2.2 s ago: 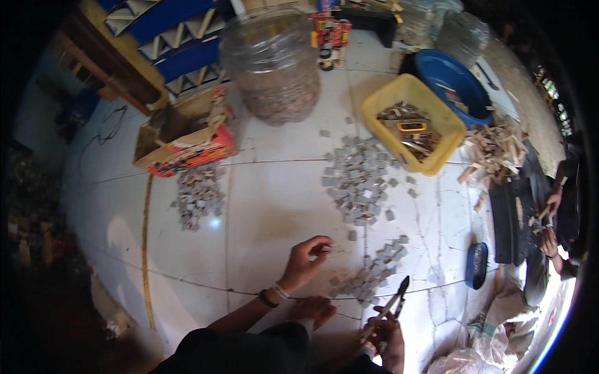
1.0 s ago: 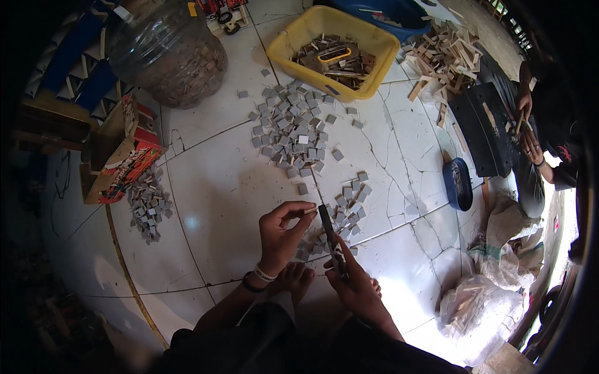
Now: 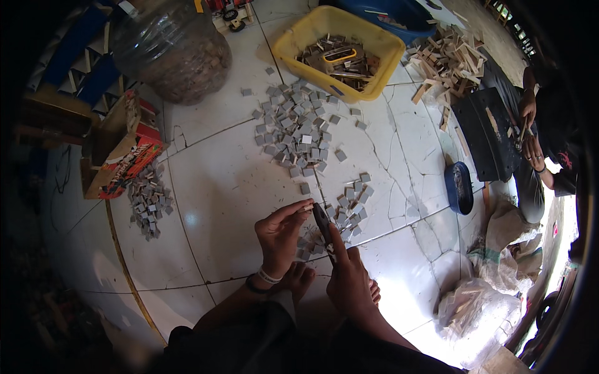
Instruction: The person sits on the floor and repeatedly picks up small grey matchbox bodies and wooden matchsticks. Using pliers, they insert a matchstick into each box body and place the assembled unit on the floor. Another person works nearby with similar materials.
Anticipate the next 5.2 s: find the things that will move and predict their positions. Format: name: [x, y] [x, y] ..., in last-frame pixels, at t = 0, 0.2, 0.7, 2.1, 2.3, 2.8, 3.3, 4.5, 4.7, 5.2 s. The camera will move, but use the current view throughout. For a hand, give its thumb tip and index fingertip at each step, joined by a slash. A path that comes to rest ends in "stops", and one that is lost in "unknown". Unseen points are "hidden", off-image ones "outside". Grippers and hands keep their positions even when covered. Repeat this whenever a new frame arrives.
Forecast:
metal pliers: [327, 234] [324, 230] [330, 223] [328, 232] [328, 233] [327, 247] [313, 265] [331, 247] stops
small grey matchbox body: [307, 207] [303, 204] [302, 201] [300, 204] [300, 205] [295, 213] [286, 228] [307, 221] stops
left hand: [305, 212]/[306, 200] [301, 210]/[302, 197] [300, 205]/[300, 196] [297, 206]/[300, 200] [296, 206]/[300, 201] [284, 217]/[312, 205] [293, 238]/[307, 226] [306, 225]/[311, 214] stops
right hand: [330, 271]/[333, 226] [332, 268]/[331, 224] [337, 262]/[341, 220] [337, 266]/[338, 229] [337, 266]/[338, 228] [326, 278]/[329, 244] [319, 291]/[316, 255] [329, 276]/[334, 240] stops

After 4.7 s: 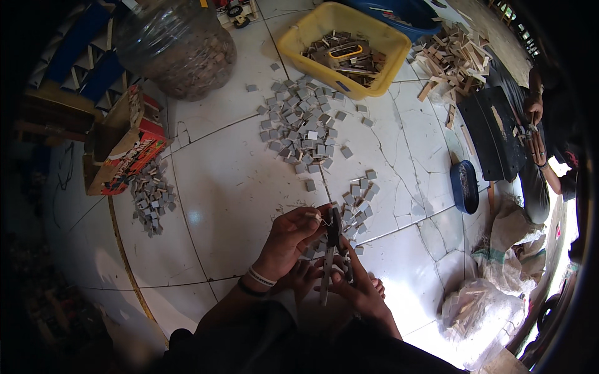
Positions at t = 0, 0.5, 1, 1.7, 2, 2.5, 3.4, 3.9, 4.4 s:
metal pliers: [335, 245] [334, 245] [336, 246] [348, 239] [378, 229] [396, 233] [378, 225] stops
small grey matchbox body: [313, 216] [312, 215] [316, 219] [315, 219] [310, 201] [325, 204] [344, 215] hidden hidden
left hand: [314, 222]/[318, 213] [315, 221]/[320, 212] [319, 226]/[324, 216] [320, 224]/[324, 213] [311, 204]/[312, 204] [325, 210]/[325, 209] [344, 224]/[346, 220] [328, 193]/[320, 179] [314, 250]/[310, 229]
right hand: [332, 275]/[340, 238] [331, 273]/[341, 237] [328, 266]/[322, 268] [331, 262]/[332, 271] [369, 246]/[364, 241] [392, 242]/[383, 237] [341, 250]/[355, 236] [358, 242]/[365, 238] [353, 254]/[394, 229]

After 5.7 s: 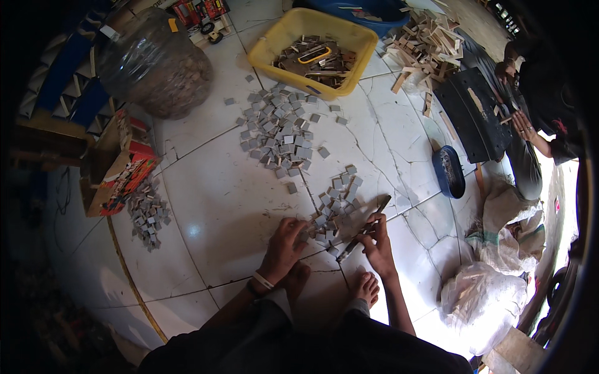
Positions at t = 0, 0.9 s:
metal pliers: [367, 226] [388, 233]
left hand: [306, 246]/[307, 223] [292, 223]/[295, 216]
right hand: [355, 236]/[369, 219] [372, 240]/[366, 237]

